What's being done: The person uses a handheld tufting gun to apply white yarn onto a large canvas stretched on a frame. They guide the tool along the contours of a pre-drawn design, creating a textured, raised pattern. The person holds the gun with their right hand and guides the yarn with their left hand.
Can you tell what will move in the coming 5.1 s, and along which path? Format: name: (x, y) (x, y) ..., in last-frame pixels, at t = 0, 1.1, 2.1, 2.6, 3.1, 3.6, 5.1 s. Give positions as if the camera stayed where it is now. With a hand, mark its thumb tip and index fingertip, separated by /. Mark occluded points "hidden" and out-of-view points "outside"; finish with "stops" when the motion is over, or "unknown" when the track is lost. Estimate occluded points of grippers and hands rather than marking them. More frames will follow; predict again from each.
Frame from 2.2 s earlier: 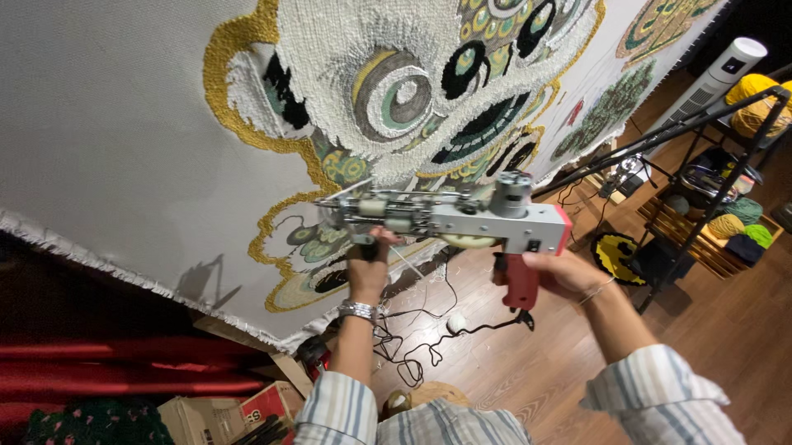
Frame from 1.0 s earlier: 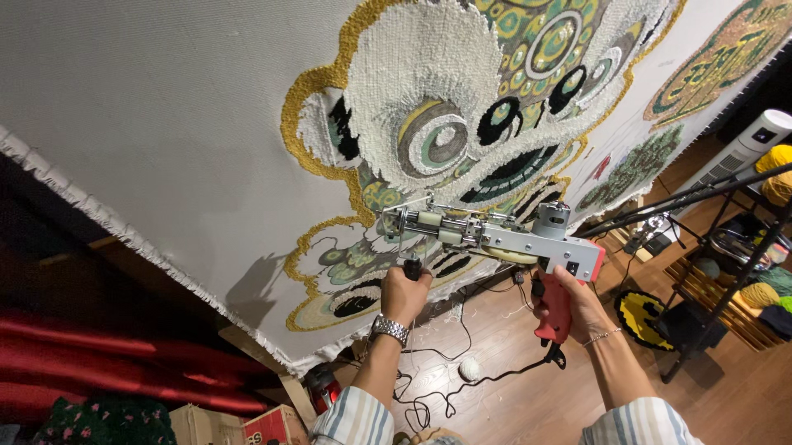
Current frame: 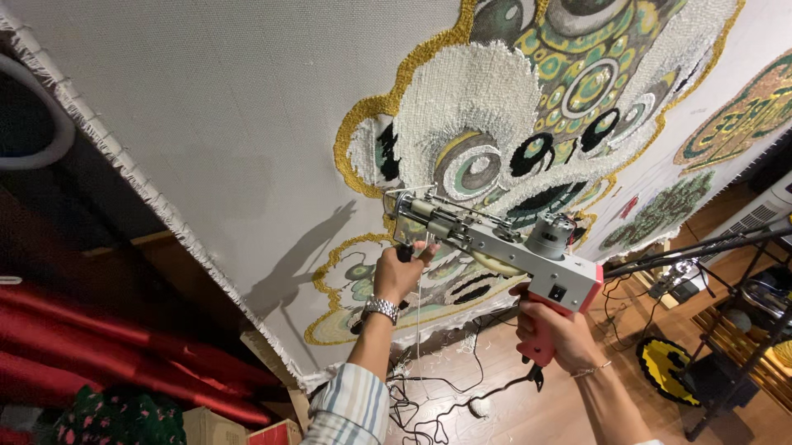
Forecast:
grey and red tufting gun: (514, 255) (483, 241) (457, 241) (457, 237) (468, 245) (512, 247) (481, 247)
left hand: (436, 249)/(423, 265) (419, 236)/(407, 249) (387, 211)/(378, 233) (383, 205)/(376, 224) (397, 213)/(395, 221) (432, 230)/(428, 236) (414, 240)/(412, 244)
right hand: (526, 306)/(515, 294) (491, 294)/(483, 284) (453, 289)/(451, 283) (451, 287)/(455, 291) (465, 296)/(460, 281) (525, 303)/(513, 285) (487, 295)/(482, 285)

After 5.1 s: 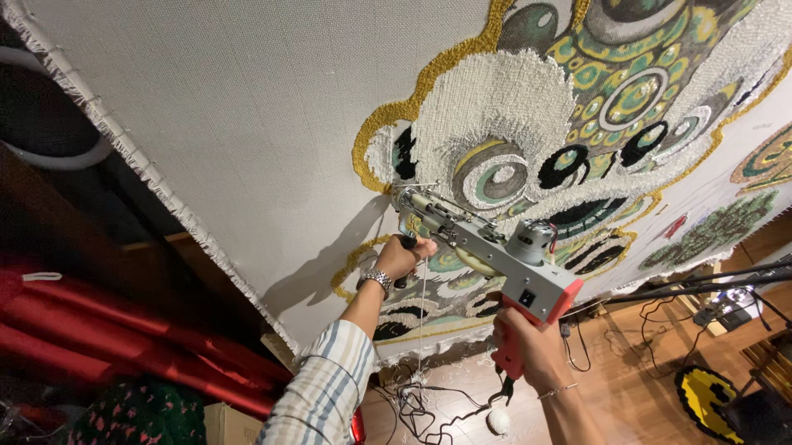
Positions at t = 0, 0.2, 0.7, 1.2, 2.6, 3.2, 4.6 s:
grey and red tufting gun: (501, 260) (483, 263) (469, 262) (469, 258) (531, 265) (522, 268) (473, 256)
left hand: (433, 248)/(431, 251) (428, 239)/(424, 243) (411, 229)/(406, 242) (412, 220)/(393, 236) (452, 235)/(451, 245) (449, 252)/(449, 253) (415, 225)/(402, 243)
right hand: (502, 311)/(498, 300) (480, 314)/(477, 304) (460, 311)/(461, 312) (458, 308)/(459, 304) (542, 327)/(525, 305) (534, 333)/(516, 316) (466, 307)/(466, 304)

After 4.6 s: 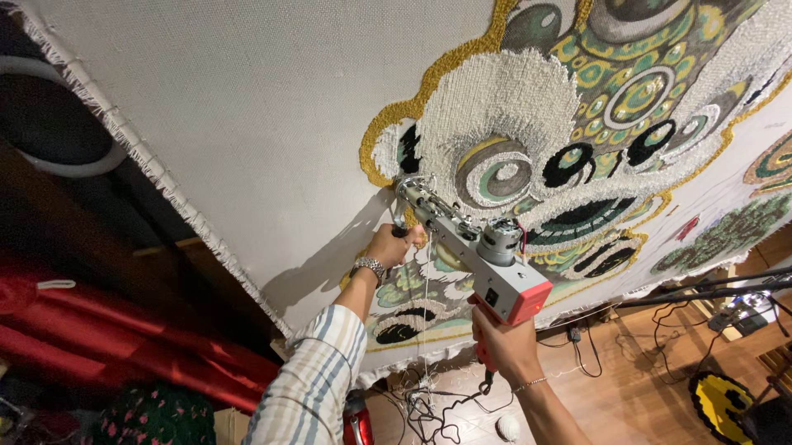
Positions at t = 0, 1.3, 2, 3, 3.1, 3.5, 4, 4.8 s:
grey and red tufting gun: (480, 257) (522, 255) (542, 274) (523, 270) (521, 267) (496, 253) (489, 251) (496, 251)
left hand: (422, 226)/(409, 245) (450, 237)/(451, 235) (460, 246)/(456, 248) (454, 256)/(450, 261) (452, 256)/(448, 260) (434, 233)/(422, 248) (424, 222)/(416, 239) (427, 220)/(421, 224)
right hand: (473, 308)/(473, 304) (534, 323)/(518, 303) (550, 339)/(533, 317) (531, 328)/(516, 313) (529, 327)/(514, 312) (499, 307)/(491, 291) (484, 304)/(484, 303) (490, 303)/(486, 287)

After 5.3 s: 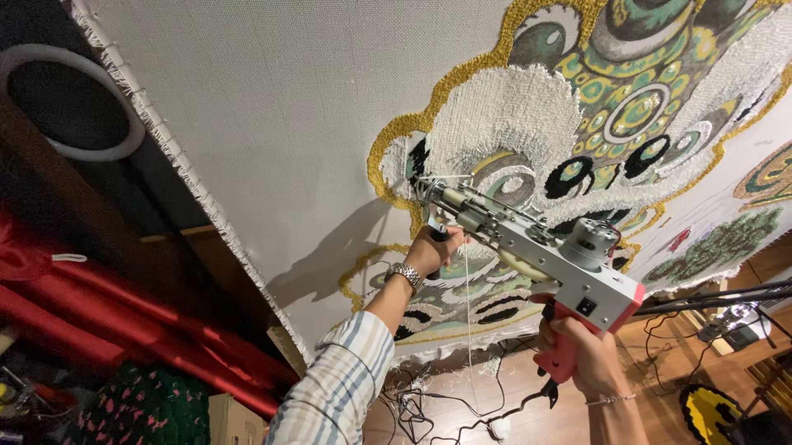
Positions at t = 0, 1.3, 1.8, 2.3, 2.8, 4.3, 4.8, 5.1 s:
grey and red tufting gun: (544, 260) (518, 273) (480, 272) (475, 268) (476, 265) (542, 275) stops
left hand: (464, 234)/(465, 236) (455, 256)/(450, 256) (414, 241)/(394, 250) (393, 230)/(380, 227) (392, 226)/(379, 222) (469, 251)/(463, 246) (466, 246)/(462, 250) (466, 251)/(455, 258)
right hand: (557, 327)/(535, 302) (523, 333)/(511, 317) (474, 317)/(480, 315) (467, 315)/(472, 316) (466, 314)/(467, 312) (551, 340)/(533, 314) (553, 346)/(532, 318) (552, 348)/(533, 321)

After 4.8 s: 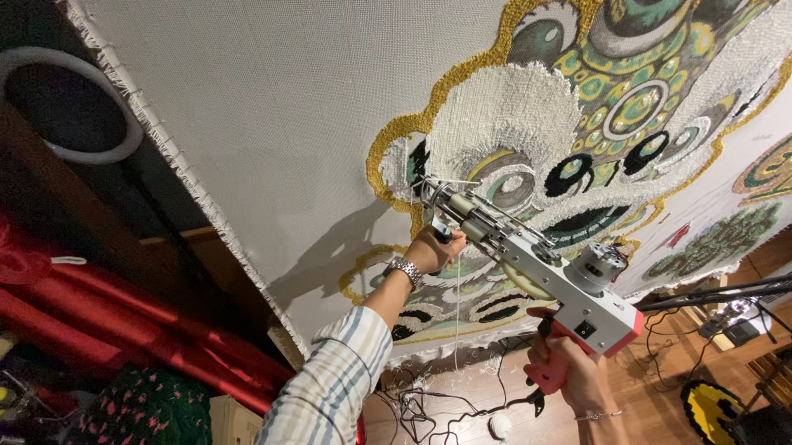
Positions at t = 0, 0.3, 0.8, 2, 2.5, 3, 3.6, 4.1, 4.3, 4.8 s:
grey and red tufting gun: (544, 274) (544, 276) (549, 284) (517, 271) (474, 272) (470, 271) (472, 260) (472, 259) (474, 259) (493, 270)
left hand: (465, 242)/(461, 246) (466, 247)/(454, 254) (465, 261)/(466, 266) (444, 262)/(433, 269) (387, 228)/(379, 228) (377, 224)/(371, 223) (377, 213)/(369, 210) (380, 212)/(372, 207) (381, 211)/(374, 207) (410, 222)/(394, 222)
right hand: (553, 341)/(532, 314) (552, 344)/(533, 317) (556, 347)/(535, 324) (521, 330)/(512, 315) (468, 315)/(474, 317) (463, 313)/(465, 313) (463, 305)/(464, 308) (463, 305)/(462, 295) (466, 305)/(464, 298) (485, 317)/(485, 297)

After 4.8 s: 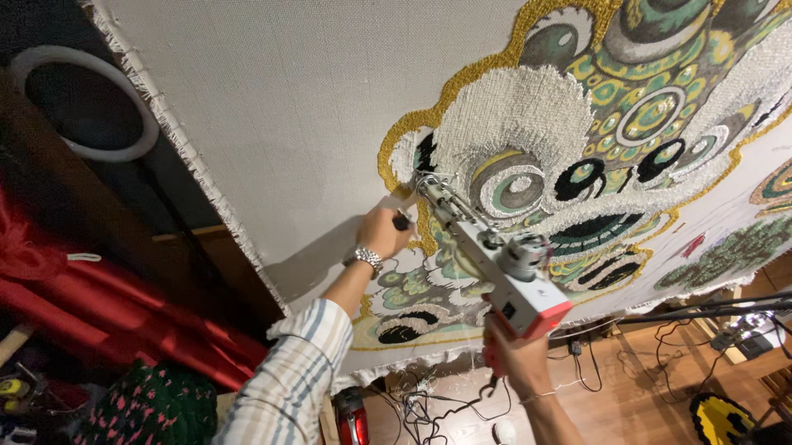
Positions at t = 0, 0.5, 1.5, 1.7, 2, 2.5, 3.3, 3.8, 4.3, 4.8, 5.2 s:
grey and red tufting gun: (497, 272) (557, 279) (546, 276) (544, 275) (538, 269) (489, 263) (486, 262) (490, 265) (493, 267) (524, 267) (565, 274)
left hand: (417, 223)/(401, 223) (477, 244)/(479, 257) (457, 267)/(462, 276) (456, 269)/(456, 277) (456, 264)/(452, 270) (404, 241)/(392, 241) (389, 225)/(380, 225) (388, 221)/(381, 220) (390, 224)/(384, 225) (436, 247)/(428, 246) (483, 252)/(491, 256)
right hand: (488, 318)/(489, 298) (558, 340)/(546, 313) (550, 338)/(534, 317) (548, 336)/(532, 316) (540, 328)/(526, 311) (489, 307)/(493, 304) (486, 307)/(483, 300) (486, 310)/(483, 304) (484, 311)/(485, 307) (521, 323)/(526, 314) (577, 338)/(563, 320)

